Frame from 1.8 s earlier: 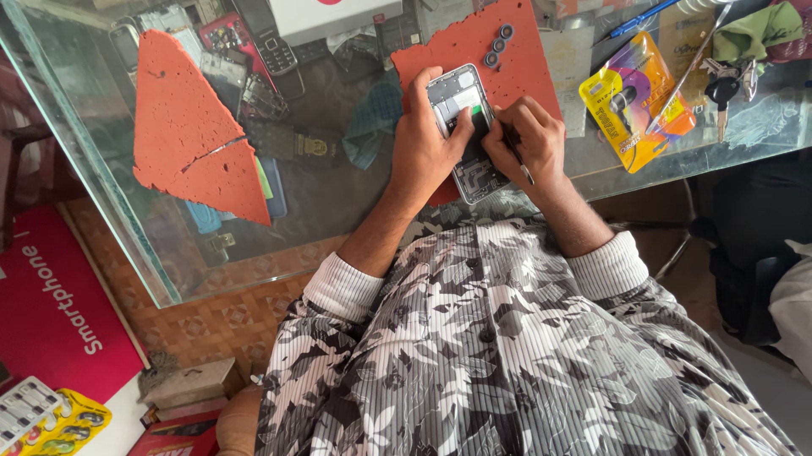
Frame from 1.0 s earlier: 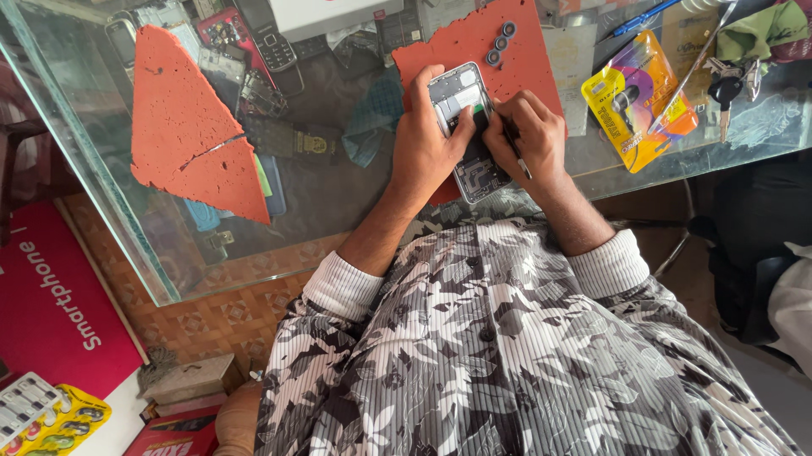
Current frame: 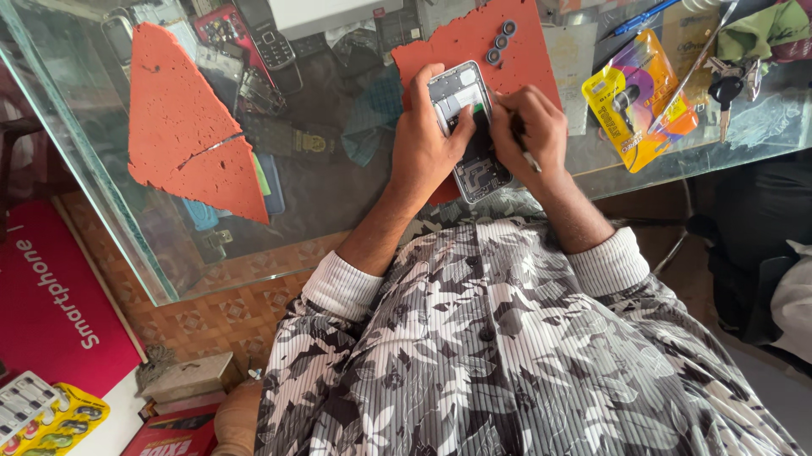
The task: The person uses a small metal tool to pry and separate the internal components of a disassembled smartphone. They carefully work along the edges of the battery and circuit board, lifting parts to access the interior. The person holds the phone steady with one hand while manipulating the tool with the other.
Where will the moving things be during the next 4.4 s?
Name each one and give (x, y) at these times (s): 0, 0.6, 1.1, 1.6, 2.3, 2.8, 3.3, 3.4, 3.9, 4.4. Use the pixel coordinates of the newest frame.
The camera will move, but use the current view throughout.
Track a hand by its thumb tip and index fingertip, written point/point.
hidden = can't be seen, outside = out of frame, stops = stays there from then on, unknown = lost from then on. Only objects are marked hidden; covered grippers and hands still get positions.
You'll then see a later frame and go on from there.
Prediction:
opened smartphone: (471, 130) (470, 141) (459, 145) (459, 144) (465, 151) (463, 147) (458, 144) (459, 142) (457, 129) (457, 126)
thin metal pry tool: (518, 138) (549, 130) (543, 142) (569, 126) (555, 117) (562, 121) (514, 122) (516, 122) (522, 130) (514, 133)
left hand: (469, 109)/(439, 66) (467, 119)/(441, 83) (474, 152)/(487, 134) (432, 118)/(416, 122) (477, 148)/(428, 98) (463, 227)/(427, 98) (474, 226)/(442, 109) (476, 219)/(439, 106) (476, 207)/(446, 89) (485, 199)/(439, 76)
right hand: (496, 102)/(499, 98) (516, 104)/(524, 95) (501, 138)/(502, 136) (531, 105)/(529, 104) (522, 93)/(521, 89) (540, 93)/(530, 81) (498, 107)/(494, 88) (500, 108)/(497, 88) (500, 116)/(494, 99) (492, 112)/(490, 98)

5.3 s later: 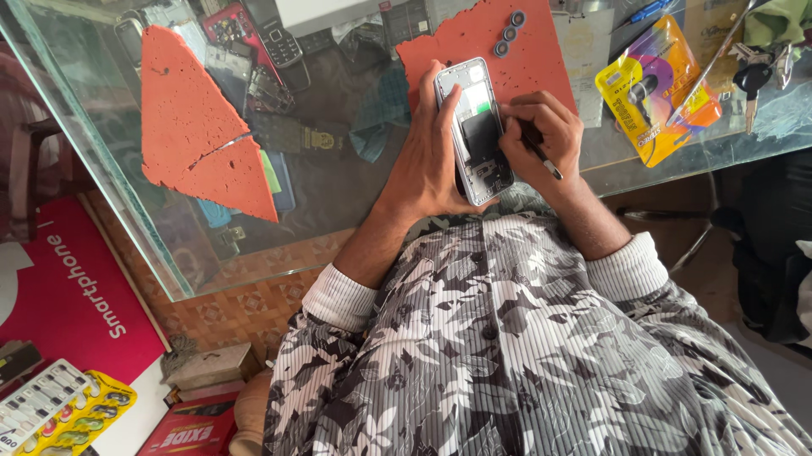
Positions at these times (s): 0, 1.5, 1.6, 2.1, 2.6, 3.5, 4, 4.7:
thin metal pry tool: (533, 147) (536, 136) (533, 139) (534, 139) (530, 139) (531, 129) stops
right hand: (512, 117)/(506, 106) (513, 108)/(514, 103) (510, 109)/(510, 104) (506, 107)/(509, 103) (506, 109)/(509, 103) (504, 101)/(508, 97) stops

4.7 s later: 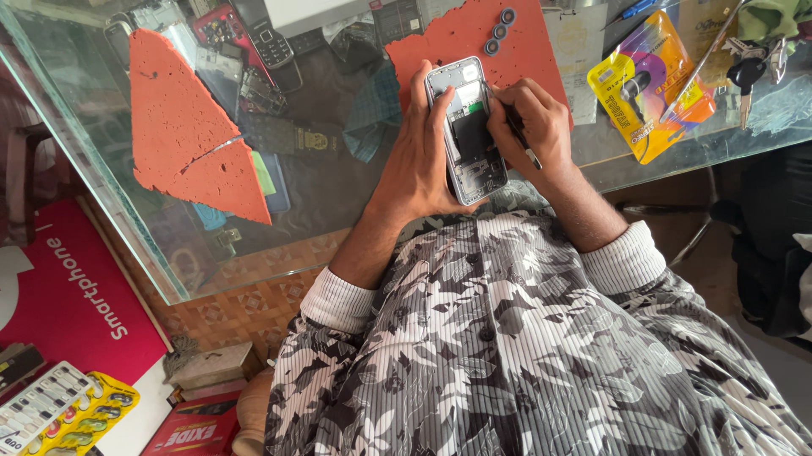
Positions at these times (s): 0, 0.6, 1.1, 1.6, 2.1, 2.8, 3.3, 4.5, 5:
right hand: (494, 102)/(497, 98) (496, 105)/(500, 101) (494, 105)/(497, 99) (495, 102)/(495, 97) (493, 106)/(496, 100) (495, 107)/(499, 105) (495, 106)/(501, 105) (495, 104)/(501, 100) (502, 118)/(509, 118)

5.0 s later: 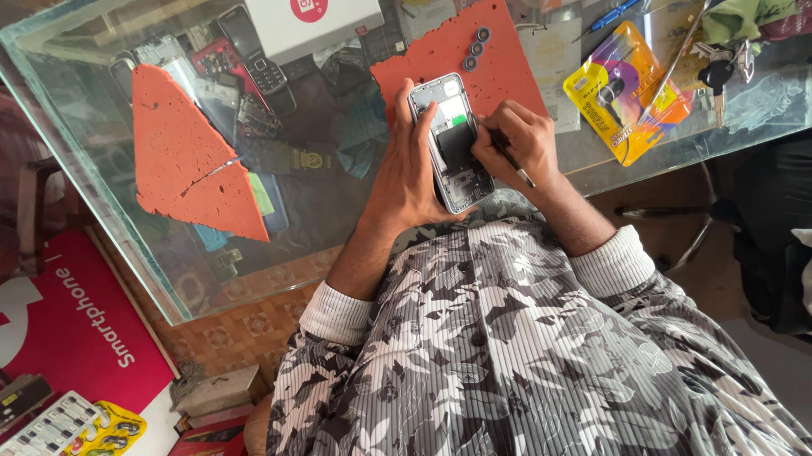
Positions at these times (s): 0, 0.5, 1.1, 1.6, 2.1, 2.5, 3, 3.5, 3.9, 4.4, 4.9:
thin metal pry tool: (506, 153) (504, 146) (503, 138) (500, 140) (498, 139) (502, 138) (501, 138) (500, 139) (501, 121) (475, 120) (534, 124)
right hand: (484, 130)/(491, 129) (480, 122)/(483, 118) (475, 112)/(484, 111) (472, 114)/(479, 111) (470, 112)/(478, 110) (473, 110)/(483, 110) (474, 112)/(477, 108) (477, 118)/(481, 113) (484, 97)/(479, 87) (460, 96)/(468, 88) (509, 106)/(520, 86)

